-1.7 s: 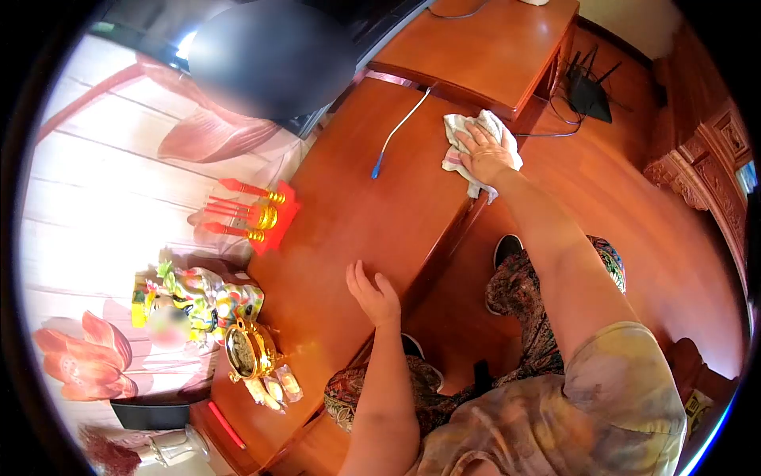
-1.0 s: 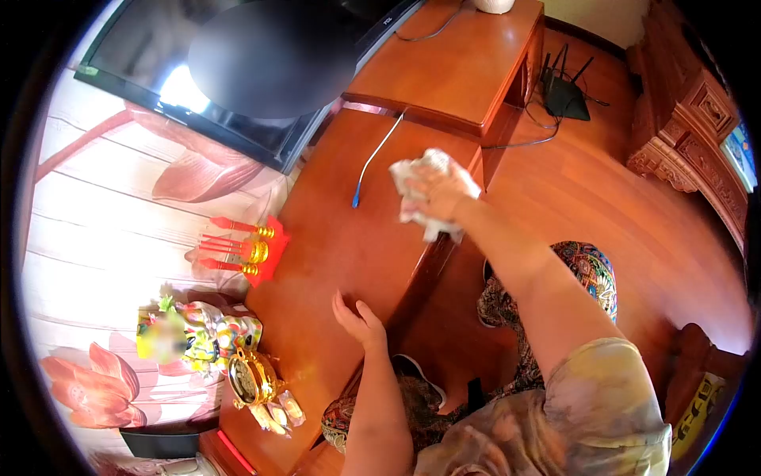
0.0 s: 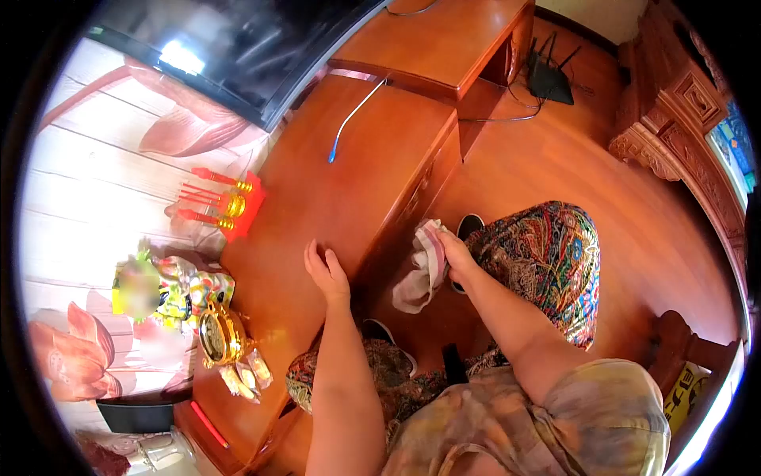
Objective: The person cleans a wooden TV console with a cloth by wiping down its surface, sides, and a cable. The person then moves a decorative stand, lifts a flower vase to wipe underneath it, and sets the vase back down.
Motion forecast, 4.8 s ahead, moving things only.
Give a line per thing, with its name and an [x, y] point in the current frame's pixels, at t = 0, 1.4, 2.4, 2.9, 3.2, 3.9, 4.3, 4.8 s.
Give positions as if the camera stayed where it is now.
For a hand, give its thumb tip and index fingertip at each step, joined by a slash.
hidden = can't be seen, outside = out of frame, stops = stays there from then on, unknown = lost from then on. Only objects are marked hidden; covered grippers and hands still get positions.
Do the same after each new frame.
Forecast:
white cloth with pink stripes: [422, 268] [385, 292] [397, 283] [391, 263] [346, 313] [379, 313] [400, 317] [425, 277]
left hand: [328, 251]/[312, 240] [352, 302]/[372, 282] [298, 319]/[304, 286] [360, 296]/[367, 288] [358, 301]/[369, 274] [332, 306]/[358, 279] [353, 311]/[388, 291] [324, 292]/[313, 285]
right hand: [435, 228]/[426, 228] [387, 267]/[363, 251] [513, 208]/[477, 190] [467, 223]/[399, 203] [359, 291]/[331, 308] [419, 233]/[409, 215] [442, 249]/[394, 267] [433, 256]/[411, 265]

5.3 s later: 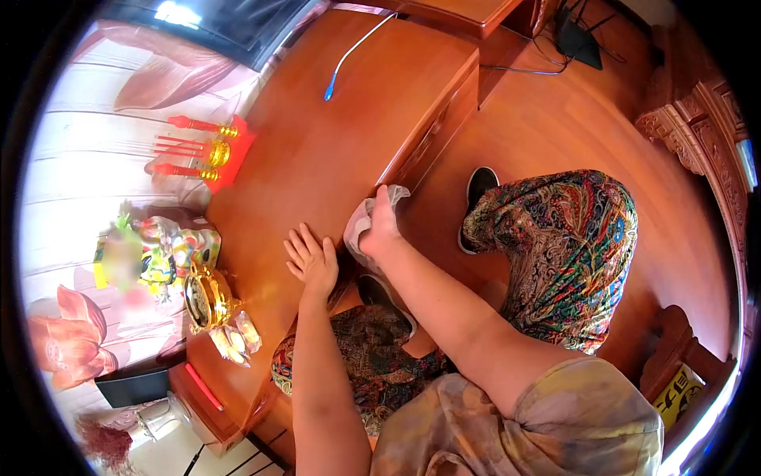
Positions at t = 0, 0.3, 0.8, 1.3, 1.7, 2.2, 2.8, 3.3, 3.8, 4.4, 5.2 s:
white cloth with pink stripes: [366, 224] [427, 144] [405, 187] [445, 130] [468, 97] [478, 78] [371, 242] [466, 108] [406, 205] [468, 121] [432, 183]
right hand: [383, 183]/[356, 191] [436, 112]/[425, 119] [395, 172]/[393, 183] [442, 108]/[439, 122] [467, 73]/[479, 77] [481, 54]/[479, 61] [365, 228]/[361, 233] [479, 82]/[474, 89] [406, 186]/[398, 201] [482, 91]/[468, 105] [440, 163]/[429, 181]

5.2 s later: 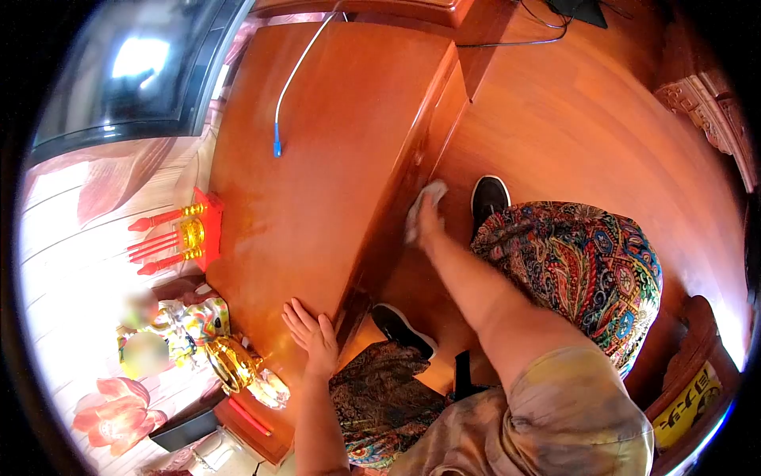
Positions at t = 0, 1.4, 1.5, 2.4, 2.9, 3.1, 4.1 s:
white cloth with pink stripes: [423, 208] [394, 272] [414, 228] [466, 100] [451, 156] [423, 215] [404, 255]
left hand: [321, 315]/[293, 301] [322, 314]/[291, 300] [321, 314]/[291, 301] [323, 316]/[293, 302] [324, 316]/[293, 302] [328, 315]/[297, 301] [306, 307]/[283, 292]
right hand: [429, 188]/[422, 203] [410, 234]/[392, 248] [426, 194]/[409, 209] [462, 82]/[469, 82] [463, 136]/[454, 154] [431, 193]/[419, 205] [441, 215]/[382, 216]

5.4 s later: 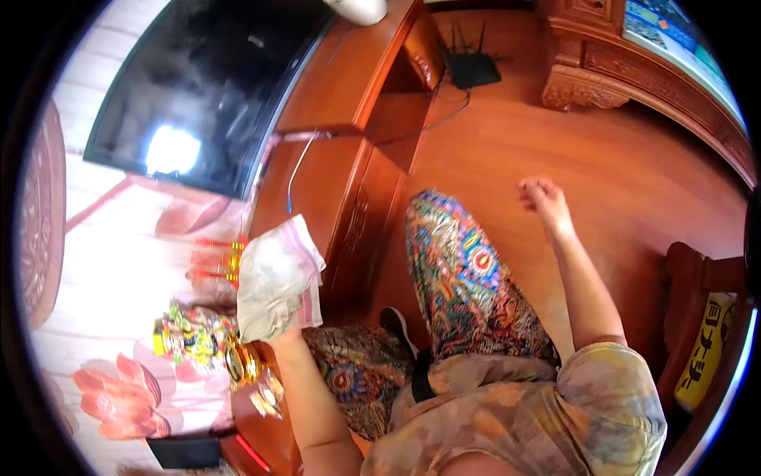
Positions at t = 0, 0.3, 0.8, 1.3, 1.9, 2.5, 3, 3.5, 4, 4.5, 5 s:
white cloth with pink stripes: [281, 280] [292, 226] [304, 186] [305, 196] [338, 178] [379, 173] [371, 131] [369, 120] [425, 132] [369, 44] [324, 98]
left hand: [241, 304]/[252, 274] [251, 243]/[271, 210] [277, 182]/[288, 158] [280, 192]/[294, 166] [302, 177]/[328, 147] [380, 153]/[393, 152] [372, 122]/[383, 120] [374, 110]/[382, 109] [369, 110]/[382, 99] [425, 132]/[427, 138] [456, 155]/[458, 153]
right hand: [529, 182]/[520, 187] [536, 188]/[528, 198] [554, 190]/[551, 182] [428, 258]/[434, 248] [434, 329]/[440, 323] [438, 305]/[446, 306] [480, 242]/[489, 241] [426, 157]/[428, 160] [441, 116]/[421, 106] [356, 23]/[343, 29] [322, 124]/[310, 110]

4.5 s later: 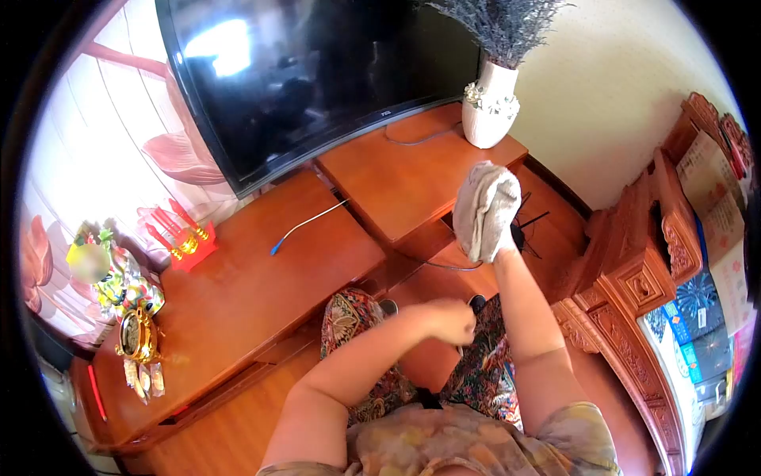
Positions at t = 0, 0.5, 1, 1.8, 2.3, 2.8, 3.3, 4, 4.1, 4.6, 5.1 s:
white cloth with pink stripes: [486, 211] [396, 195] [420, 177] [396, 200] [449, 177] [378, 173] [386, 194] [357, 170] [360, 176] [382, 210] [360, 177]
left hand: [463, 335]/[458, 335] [459, 344]/[460, 340] [454, 332]/[453, 326] [469, 338]/[468, 334] [465, 328]/[461, 327] [460, 328]/[459, 327] [472, 332]/[469, 336] [458, 326]/[458, 321] [472, 323]/[474, 317] [452, 338]/[454, 336] [456, 323]/[456, 320]
right hand: [496, 181]/[482, 173] [374, 217]/[375, 191] [398, 191]/[397, 171] [378, 217]/[371, 200] [432, 183]/[433, 165] [350, 181]/[351, 166] [364, 214]/[359, 195] [332, 186]/[327, 163] unknown

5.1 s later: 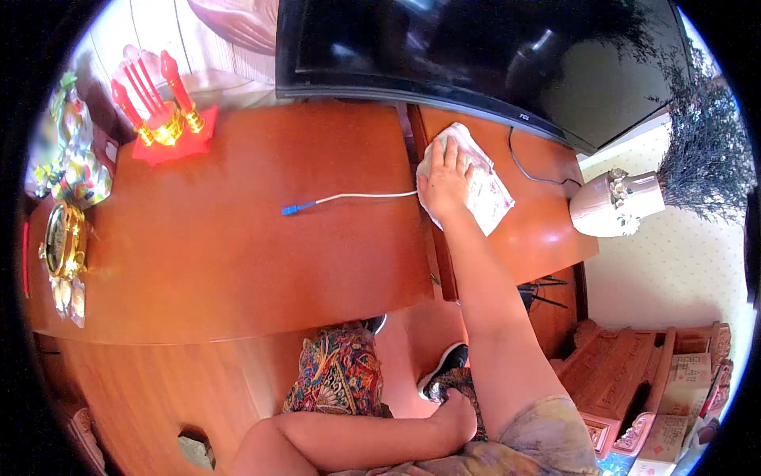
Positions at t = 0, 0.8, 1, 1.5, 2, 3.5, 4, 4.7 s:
white cloth with pink stripes: [465, 181] [471, 171] [487, 218] [485, 185] [510, 165] [501, 264] [476, 202] [492, 258]
left hand: [467, 422]/[465, 414] [462, 413]/[457, 408] [461, 417]/[455, 411] [448, 417]/[450, 407] [468, 396]/[474, 381] [465, 421]/[462, 414] [460, 420]/[455, 415] [471, 428]/[479, 416]
right hand: [423, 176]/[438, 139] [428, 158]/[450, 136] [446, 213]/[470, 186] [450, 175]/[458, 149] [489, 135]/[502, 130] [474, 256]/[495, 233] [428, 184]/[458, 158] [446, 267]/[465, 226]

